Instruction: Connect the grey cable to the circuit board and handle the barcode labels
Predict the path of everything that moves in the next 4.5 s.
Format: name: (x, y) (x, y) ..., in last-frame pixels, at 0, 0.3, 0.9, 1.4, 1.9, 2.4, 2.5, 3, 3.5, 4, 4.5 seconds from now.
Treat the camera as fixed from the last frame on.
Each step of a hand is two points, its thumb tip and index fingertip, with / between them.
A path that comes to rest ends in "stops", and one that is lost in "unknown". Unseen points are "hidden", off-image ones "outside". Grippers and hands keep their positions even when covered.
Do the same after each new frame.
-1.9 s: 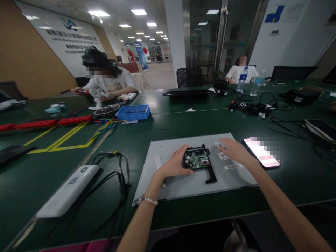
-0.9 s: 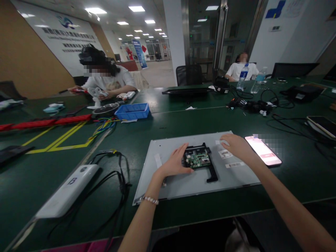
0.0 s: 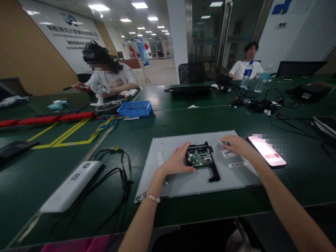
small white tape piece: (220, 143) (219, 141) hidden hidden (192, 144) stops
medium white tape strip: hidden hidden (236, 151) (236, 151) (236, 151) (235, 150) (234, 151) (228, 150) (216, 157) stops
left hand: (194, 171)/(191, 142) (194, 171)/(190, 142) (194, 171)/(191, 142) (194, 171)/(191, 141) (194, 171)/(191, 142) (194, 171)/(190, 143) (194, 171)/(191, 143) (194, 171)/(191, 142) (195, 171)/(190, 140) (211, 163)/(218, 156) (211, 161)/(216, 160)
right hand: (224, 146)/(220, 141) (223, 143)/(220, 143) (198, 141)/(197, 141) (194, 145)/(193, 147) (199, 144)/(195, 143) (237, 152)/(233, 147) (237, 153)/(233, 150) (230, 150)/(227, 147) (220, 156)/(218, 156) stops

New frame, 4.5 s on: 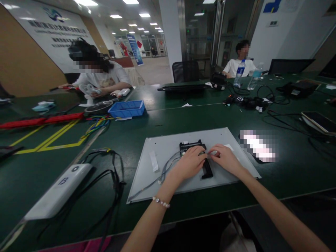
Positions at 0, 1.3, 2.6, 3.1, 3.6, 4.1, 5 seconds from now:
medium white tape strip: (208, 155) (209, 159) (209, 159) (209, 159) (209, 159) (209, 158) (223, 153)
long white tape strip: (154, 161) (156, 160) (164, 172) (165, 172) (164, 173) (161, 169) (156, 162)
left hand: (204, 160)/(208, 159) (151, 150)/(152, 150) (165, 178)/(167, 168) (167, 175)/(166, 166) (171, 186)/(173, 178) (161, 176)/(166, 171) (179, 153)/(180, 152)
right hand: (212, 155)/(209, 154) (216, 154)/(213, 154) (170, 217)/(169, 184) (174, 218)/(171, 190) (220, 164)/(213, 158) (212, 161)/(207, 155) (228, 152)/(222, 151)

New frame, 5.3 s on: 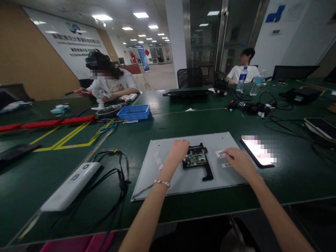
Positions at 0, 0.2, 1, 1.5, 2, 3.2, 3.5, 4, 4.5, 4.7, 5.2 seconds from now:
small white tape piece: (188, 146) (188, 146) (188, 146) (188, 146) (213, 141) hidden hidden (188, 144) stops
medium white tape strip: (227, 155) (231, 153) (231, 153) hidden hidden (229, 151) (229, 151) (229, 151) (229, 150) (227, 152) (213, 156)
left hand: (188, 146)/(187, 149) (189, 142)/(188, 147) (201, 154)/(198, 137) (187, 168)/(186, 142) unknown
right hand: (229, 155)/(223, 153) (230, 153)/(225, 151) (231, 153)/(226, 151) (223, 151)/(219, 146) (214, 143)/(213, 144) (191, 146)/(189, 148) (191, 147)/(188, 148) (206, 145)/(202, 142) (229, 153)/(227, 151) (229, 153)/(226, 151) (217, 156)/(215, 155)

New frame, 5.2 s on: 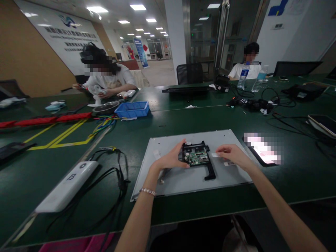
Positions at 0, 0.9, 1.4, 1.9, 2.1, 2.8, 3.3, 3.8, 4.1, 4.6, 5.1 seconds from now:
small white tape piece: (188, 143) (188, 143) (189, 143) hidden hidden hidden (176, 140) (174, 138) stops
medium white tape strip: (215, 155) (211, 158) (212, 157) (212, 157) (212, 157) (225, 148) (231, 148) stops
left hand: (187, 167)/(185, 139) (188, 166)/(187, 140) (188, 145)/(190, 143) (188, 137)/(190, 139) (189, 136)/(191, 139) (176, 134)/(177, 137) (178, 140)/(177, 139) (190, 165)/(187, 141) (187, 169)/(186, 141) stops
right hand: (219, 154)/(216, 154) (215, 157)/(213, 158) (219, 154)/(216, 154) (220, 153)/(216, 154) (219, 155)/(215, 154) (228, 150)/(222, 148) (230, 149)/(226, 147) (227, 150)/(225, 147) (223, 147)/(220, 145) (180, 140)/(177, 137) (176, 138)/(176, 139)

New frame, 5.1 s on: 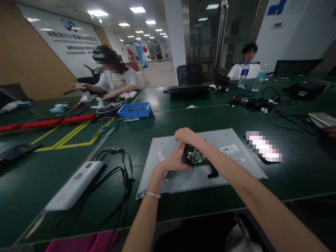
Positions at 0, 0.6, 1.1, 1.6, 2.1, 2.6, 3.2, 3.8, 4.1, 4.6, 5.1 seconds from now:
small white tape piece: (175, 137) hidden hidden (191, 142) stops
medium white tape strip: (234, 148) (234, 148) (234, 148) (233, 147) (232, 147) (224, 148) (213, 154) (214, 153) (214, 153) (214, 153) (215, 155)
left hand: (191, 169)/(188, 141) (191, 169)/(187, 142) (191, 168)/(187, 142) (191, 168)/(186, 141) (192, 168)/(186, 142) (191, 168)/(187, 142) (194, 167)/(189, 139) (210, 159)/(216, 157) (210, 159)/(216, 158) (210, 158)/(215, 152) (164, 149)/(163, 143)
right hand: (178, 137)/(178, 138) (194, 140)/(193, 141) (192, 144)/(191, 144) (219, 139)/(216, 137) (232, 148)/(229, 145) (228, 148)/(226, 148) (217, 154)/(215, 154) (217, 154)/(214, 154) (216, 155)/(213, 154) (218, 153)/(214, 153) (219, 151)/(215, 151)

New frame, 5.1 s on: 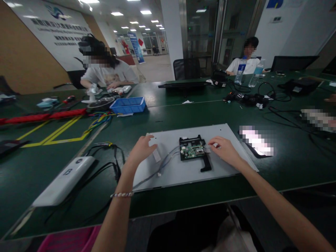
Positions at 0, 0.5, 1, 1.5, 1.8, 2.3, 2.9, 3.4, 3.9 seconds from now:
medium white tape strip: (207, 150) (207, 150) (207, 150) (207, 150) (207, 150) (207, 150) (207, 149) (207, 148) (225, 141)
long white tape strip: (156, 155) (158, 149) (168, 163) (166, 160) (167, 160) (168, 162) (166, 160) (165, 159) hidden
left hand: (157, 145)/(156, 139) (152, 142)/(151, 142) (163, 156)/(163, 155) (167, 170)/(168, 162) (165, 169)/(165, 160) (167, 167)/(164, 158) (177, 172)/(178, 164) (175, 169)/(177, 166) (157, 159)/(161, 154)
right hand: (212, 146)/(208, 146) (213, 145)/(208, 145) (191, 167)/(182, 156) (167, 194)/(168, 169) (165, 202)/(169, 171) (185, 186)/(181, 167) (213, 149)/(208, 144) (214, 151)/(207, 149) (228, 141)/(221, 138)

